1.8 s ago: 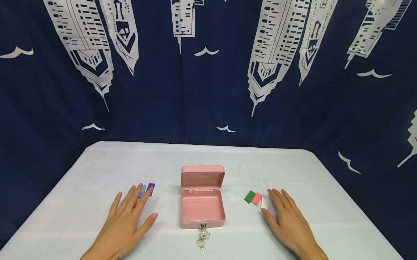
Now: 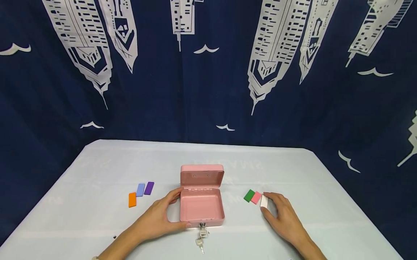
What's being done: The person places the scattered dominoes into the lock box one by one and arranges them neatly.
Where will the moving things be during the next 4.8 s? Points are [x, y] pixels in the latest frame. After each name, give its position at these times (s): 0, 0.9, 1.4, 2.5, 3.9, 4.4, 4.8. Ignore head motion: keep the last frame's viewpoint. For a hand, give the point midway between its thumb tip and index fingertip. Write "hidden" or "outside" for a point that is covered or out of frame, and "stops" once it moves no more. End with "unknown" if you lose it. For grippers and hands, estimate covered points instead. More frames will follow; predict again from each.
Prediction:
white domino: [265, 201] [264, 200] [255, 190] [207, 206] [183, 210] stops
right hand: [268, 201] [267, 200] [258, 190] [211, 206] [189, 213] stops

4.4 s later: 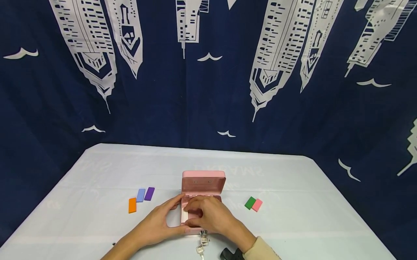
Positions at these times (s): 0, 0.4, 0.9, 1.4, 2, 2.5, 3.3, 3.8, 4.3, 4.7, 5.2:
right hand: [190, 216] [191, 215] [194, 215] [204, 215] [221, 205] [233, 199] [249, 188] [256, 187] [257, 196] [259, 201] [263, 205]

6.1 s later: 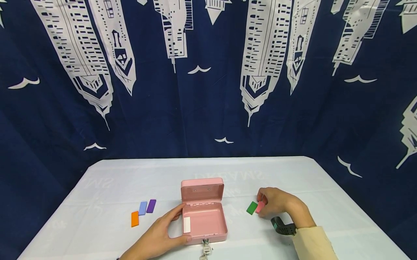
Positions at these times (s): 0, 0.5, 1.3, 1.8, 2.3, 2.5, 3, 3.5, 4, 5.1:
pink domino: [260, 207] [260, 201] [256, 196] [250, 191] [246, 192] [242, 193] [235, 197] [227, 201] [219, 206] [202, 216]
right hand: [265, 209] [262, 204] [259, 198] [254, 194] [249, 194] [247, 196] [239, 200] [232, 203] [224, 207] [208, 217]

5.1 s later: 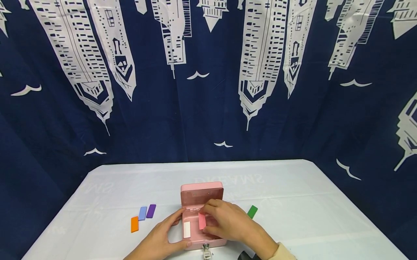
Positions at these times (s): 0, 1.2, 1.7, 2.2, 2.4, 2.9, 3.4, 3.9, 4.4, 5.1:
pink domino: [202, 220] [195, 228] stops
right hand: [207, 221] [202, 231] [201, 230] [200, 229] [200, 229] [200, 229] [203, 229] [211, 225] [219, 221] [231, 211]

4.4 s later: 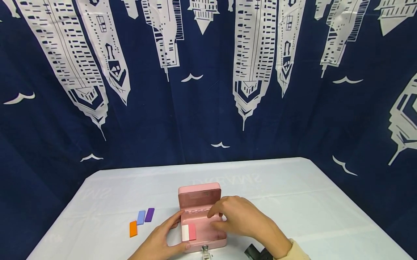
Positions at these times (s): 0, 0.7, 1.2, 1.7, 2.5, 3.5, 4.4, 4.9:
green domino: [250, 211] [250, 211] [250, 211] [250, 211] [250, 211] [250, 211] [246, 207] [241, 208]
right hand: [217, 221] [228, 211] [240, 203] [246, 204] [252, 210] [255, 213] [250, 210] [245, 211]

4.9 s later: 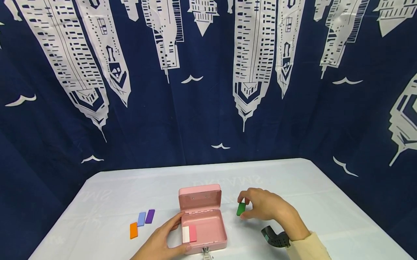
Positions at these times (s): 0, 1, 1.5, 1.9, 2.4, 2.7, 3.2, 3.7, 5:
green domino: [241, 209] [227, 212] [221, 215] [217, 217] [212, 221] [208, 224] [202, 231] stops
right hand: [245, 212] [232, 214] [225, 216] [221, 219] [217, 222] [212, 225] [207, 233] stops

